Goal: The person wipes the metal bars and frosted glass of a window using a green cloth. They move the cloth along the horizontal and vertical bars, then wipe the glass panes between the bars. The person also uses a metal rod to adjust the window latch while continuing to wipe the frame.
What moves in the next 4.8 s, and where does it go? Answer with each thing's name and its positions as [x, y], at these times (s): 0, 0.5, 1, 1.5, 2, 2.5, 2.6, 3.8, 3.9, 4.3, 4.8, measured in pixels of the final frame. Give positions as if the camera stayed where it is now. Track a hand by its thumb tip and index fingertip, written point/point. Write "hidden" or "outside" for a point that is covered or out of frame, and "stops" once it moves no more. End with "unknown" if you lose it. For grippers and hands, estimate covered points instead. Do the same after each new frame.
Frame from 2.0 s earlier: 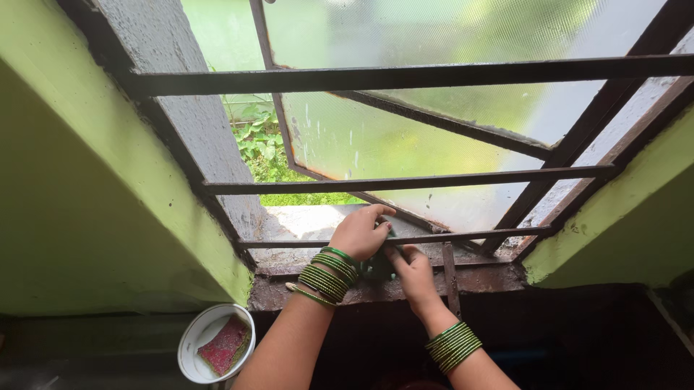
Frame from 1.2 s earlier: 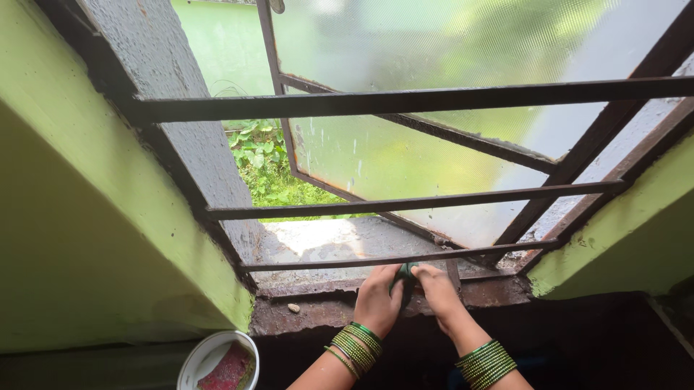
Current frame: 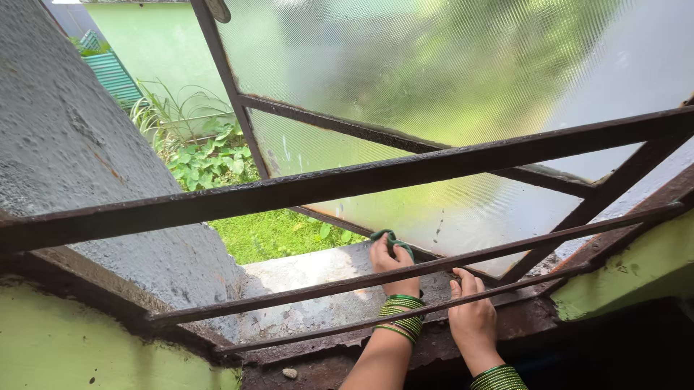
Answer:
green cloth: [390, 241] [409, 250] [417, 262] [372, 246] [407, 246] [367, 245] [360, 241] [375, 233] [387, 238] [411, 241] [364, 232]
left hand: [395, 243]/[385, 233] [429, 274]/[419, 253] [421, 265]/[413, 253] [370, 238]/[368, 238] [414, 252]/[412, 255] [360, 233]/[359, 233] [357, 230]/[355, 230] [370, 227]/[367, 230] [380, 230]/[378, 233] [414, 251]/[415, 250] [358, 227]/[356, 231]

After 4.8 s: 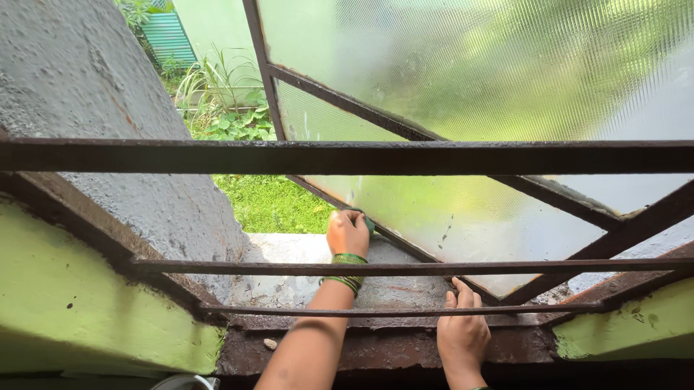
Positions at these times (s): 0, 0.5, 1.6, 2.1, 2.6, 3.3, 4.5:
green cloth: [367, 223] [414, 247] [377, 233] [408, 243] [392, 236] [385, 236] [407, 242]
left hand: [361, 216]/[359, 220] [417, 253]/[415, 254] [372, 220]/[370, 223] [404, 243]/[402, 244] [390, 229]/[387, 233] [376, 220]/[373, 223] [405, 244]/[403, 244]

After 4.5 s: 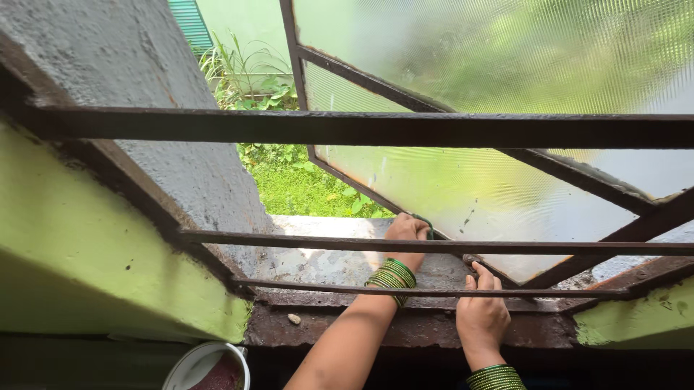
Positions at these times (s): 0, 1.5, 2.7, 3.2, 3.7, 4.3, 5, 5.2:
green cloth: [426, 226] hidden [424, 221] [430, 228] [402, 206] [419, 220] [423, 232] [439, 230]
left hand: [423, 228]/[421, 228] [439, 241]/[441, 240] [424, 218]/[421, 220] [431, 227]/[427, 229] [399, 200]/[395, 203] [415, 210]/[414, 213] [450, 243]/[448, 241] [442, 241]/[442, 242]

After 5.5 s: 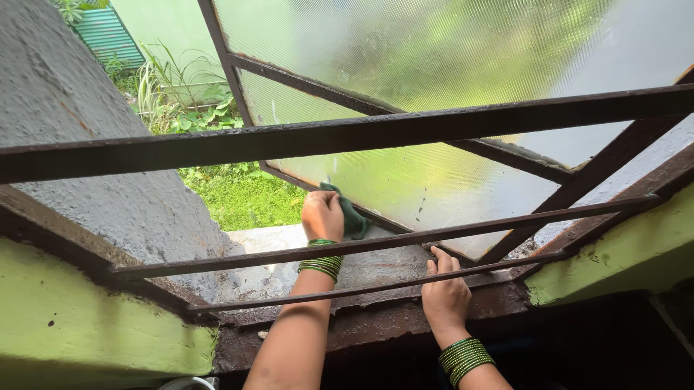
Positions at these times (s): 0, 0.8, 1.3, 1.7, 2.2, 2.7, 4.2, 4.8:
green cloth: [349, 216] [375, 223] [360, 219] [388, 217] [398, 262] [409, 299] [515, 372] [484, 312]
metal-framed frosted glass window pane: [406, 100] [406, 100] [406, 100] [406, 100] [406, 100] [406, 100] [406, 100] [377, 97]
left hand: [336, 196]/[335, 197] [399, 235]/[402, 233] [345, 196]/[343, 198] [400, 226]/[398, 228] [402, 262]/[400, 262] [400, 284]/[406, 284] [416, 323]/[429, 343] [407, 342]/[415, 363]
right hand: [429, 261]/[436, 250] [432, 262]/[439, 250] [433, 260]/[441, 247] [434, 263]/[441, 249] [429, 268]/[438, 251] [404, 305]/[416, 282] [544, 361]/[530, 342] [506, 299]/[499, 288]

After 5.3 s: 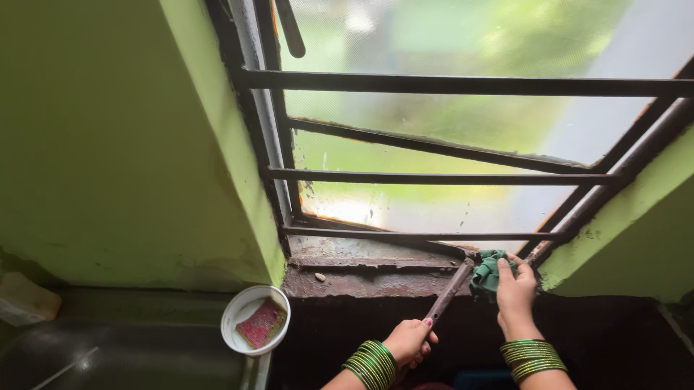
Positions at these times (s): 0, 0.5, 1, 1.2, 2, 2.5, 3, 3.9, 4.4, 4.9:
green cloth: [488, 273] [486, 274] [493, 263] [480, 267] [488, 269] [499, 273] [496, 272] [489, 271] [485, 256] [475, 252]
metal window stay rod: [442, 300] [424, 300] [444, 279] [467, 268] [468, 277] stops
left hand: [429, 318]/[432, 339] [403, 332]/[394, 322] [424, 316]/[427, 290] [465, 298]/[464, 262] [466, 290]/[465, 267] stops
right hand: [501, 260]/[504, 255] [494, 262]/[499, 257] [494, 256]/[500, 249] [482, 260]/[484, 252] [496, 264]/[486, 249] [512, 272]/[502, 259] [472, 258]/[472, 251] [502, 247]/[501, 252] [461, 258]/[464, 256] [478, 258]/[479, 255]

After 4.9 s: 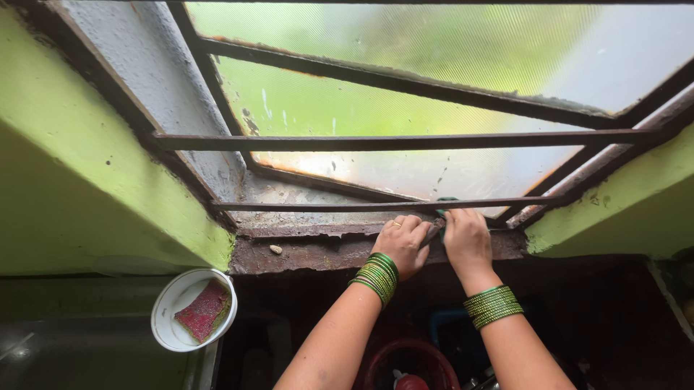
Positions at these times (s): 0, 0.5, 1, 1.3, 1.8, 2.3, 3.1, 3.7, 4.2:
green cloth: [445, 207] [451, 198] [470, 237] [465, 226] [444, 223] [472, 236] [446, 228] [458, 229] [468, 230]
right hand: [447, 214]/[448, 210] [443, 209]/[450, 200] [485, 230]/[488, 216] [478, 212]/[484, 207] [441, 203]/[446, 204] [485, 219]/[485, 211] [454, 212]/[453, 208] [448, 210]/[454, 211] [481, 225]/[471, 209]

